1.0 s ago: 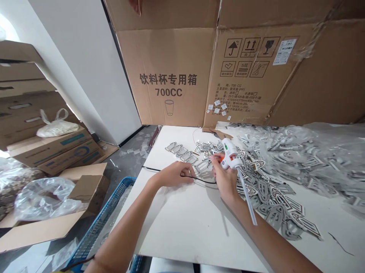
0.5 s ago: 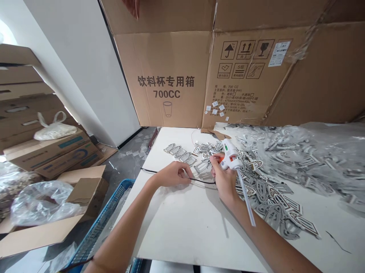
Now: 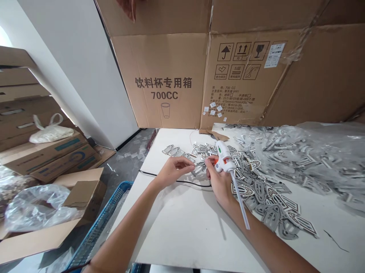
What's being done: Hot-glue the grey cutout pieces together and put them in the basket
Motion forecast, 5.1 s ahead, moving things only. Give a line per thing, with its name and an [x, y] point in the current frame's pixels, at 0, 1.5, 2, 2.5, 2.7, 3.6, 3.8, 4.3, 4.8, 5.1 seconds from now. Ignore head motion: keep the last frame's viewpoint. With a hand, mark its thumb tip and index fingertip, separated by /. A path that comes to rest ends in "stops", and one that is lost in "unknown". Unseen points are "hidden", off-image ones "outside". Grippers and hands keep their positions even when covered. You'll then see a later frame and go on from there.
white hot glue gun: [223, 157] hidden [202, 168] [203, 169] [203, 170] [200, 172] stops
grey arrow-shaped cutout piece: [199, 167] [182, 152] [185, 152] [186, 152] [186, 152] [171, 146] [172, 150] [176, 152] stops
left hand: [196, 167]/[194, 169] [187, 152]/[184, 156] [188, 153]/[185, 156] [189, 154]/[185, 158] [189, 154]/[185, 158] [178, 148]/[173, 152] [180, 150]/[177, 151] [182, 151]/[175, 152] stops

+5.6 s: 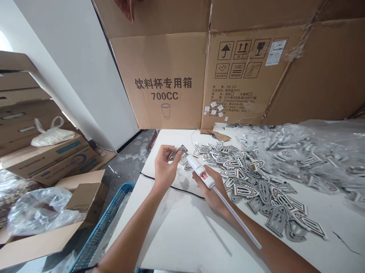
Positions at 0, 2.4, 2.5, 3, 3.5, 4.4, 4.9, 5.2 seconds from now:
white hot glue gun: [201, 171] [230, 157] [230, 157] [230, 156] [224, 157] [224, 156] [221, 157] [216, 160]
grey arrow-shaped cutout piece: hidden [199, 145] [208, 151] [211, 162] [207, 165] [208, 169] [204, 164] [187, 153]
left hand: [182, 152]/[176, 151] [197, 149]/[198, 149] [203, 153]/[204, 153] [201, 190]/[197, 179] [193, 165]/[192, 167] [203, 171]/[210, 170] [208, 166]/[203, 164] [192, 151]/[184, 153]
right hand: [195, 173]/[198, 181] [219, 154]/[210, 163] [220, 154]/[211, 164] [215, 156]/[214, 165] [211, 158]/[211, 167] [211, 158]/[212, 162] [209, 159]/[207, 165] unknown

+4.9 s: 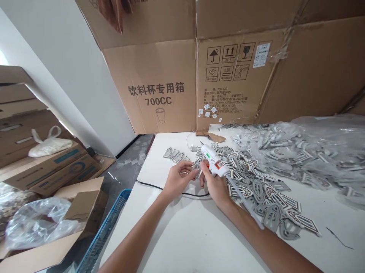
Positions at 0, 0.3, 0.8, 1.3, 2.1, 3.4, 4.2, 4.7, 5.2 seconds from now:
white hot glue gun: [213, 160] [208, 164] [199, 170] [200, 171] [201, 171] [194, 174] [195, 174] [195, 173] [201, 168]
grey arrow-shaped cutout piece: [197, 168] [180, 157] [182, 157] [182, 157] [178, 157] [174, 159] [174, 159] [139, 159] [124, 178]
left hand: [201, 170]/[196, 168] [184, 156]/[178, 158] [186, 158]/[179, 158] [185, 159]/[180, 158] [177, 160]/[179, 158] [180, 157]/[177, 154] [178, 157]/[176, 154] [146, 158]/[142, 155] [144, 173]/[138, 171]

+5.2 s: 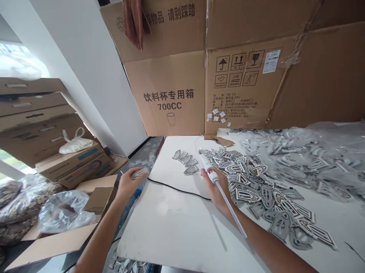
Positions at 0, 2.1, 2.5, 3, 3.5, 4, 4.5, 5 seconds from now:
white hot glue gun: [209, 168] [234, 158] [239, 158] [231, 157] [231, 159] [217, 164] [220, 163] [220, 164]
grey arrow-shaped cutout piece: hidden hidden hidden hidden [226, 197] [200, 167] stops
left hand: [157, 170]/[151, 168] [149, 165]/[149, 167] [193, 197]/[192, 189] [226, 205]/[223, 192] [227, 201]/[225, 193] [198, 163]/[197, 161] [192, 196]/[191, 187] [199, 178]/[194, 180]
right hand: [203, 170]/[203, 176] [223, 156]/[219, 165] [228, 154]/[224, 163] [220, 156]/[214, 166] [219, 156]/[215, 165] [205, 164]/[204, 164] [206, 162]/[206, 165] [207, 162]/[207, 165]

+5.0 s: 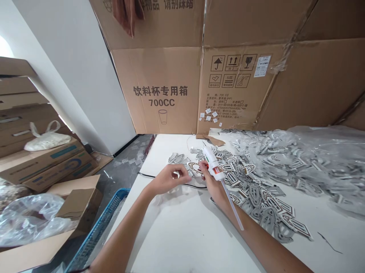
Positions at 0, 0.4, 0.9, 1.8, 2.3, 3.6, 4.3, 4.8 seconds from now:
white hot glue gun: [213, 164] [211, 161] [210, 162] [211, 164] [211, 164] [198, 169] stops
grey arrow-shaped cutout piece: [196, 168] [196, 173] [188, 167] [190, 169] [189, 169] [177, 158] stops
left hand: [192, 179]/[186, 181] [194, 176]/[191, 179] [185, 159]/[183, 164] [189, 164]/[186, 167] [189, 165]/[185, 169] [181, 157]/[178, 157] stops
right hand: [201, 162]/[200, 166] [198, 165]/[198, 167] [191, 172]/[195, 167] [196, 167]/[196, 168] [196, 167]/[196, 169] [189, 170]/[196, 180] stops

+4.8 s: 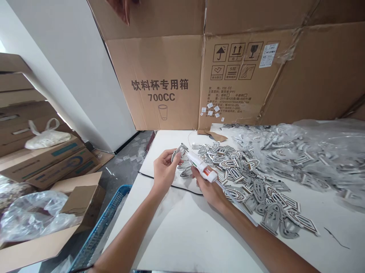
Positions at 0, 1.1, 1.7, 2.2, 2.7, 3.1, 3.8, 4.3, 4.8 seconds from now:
white hot glue gun: [202, 167] [204, 166] [204, 168] [201, 170] [198, 172] [195, 174] [195, 173] [194, 174] [215, 167]
grey arrow-shaped cutout piece: [179, 153] [178, 152] [164, 147] [170, 152] [176, 154] [176, 155] [177, 155] [176, 155] [197, 181]
left hand: [182, 153]/[180, 152] [182, 153]/[180, 151] [169, 148]/[166, 147] [176, 151]/[170, 147] [180, 153]/[176, 150] [180, 154]/[177, 151] [178, 155]/[177, 152] [176, 155]/[177, 152] [201, 184]/[199, 177]
right hand: [193, 167]/[197, 177] [194, 166]/[195, 174] [194, 168]/[194, 174] [192, 170]/[196, 178] [192, 171]/[198, 181] [196, 177]/[198, 182] [197, 178]/[197, 181] [196, 179]/[194, 182] [207, 164]/[203, 166]

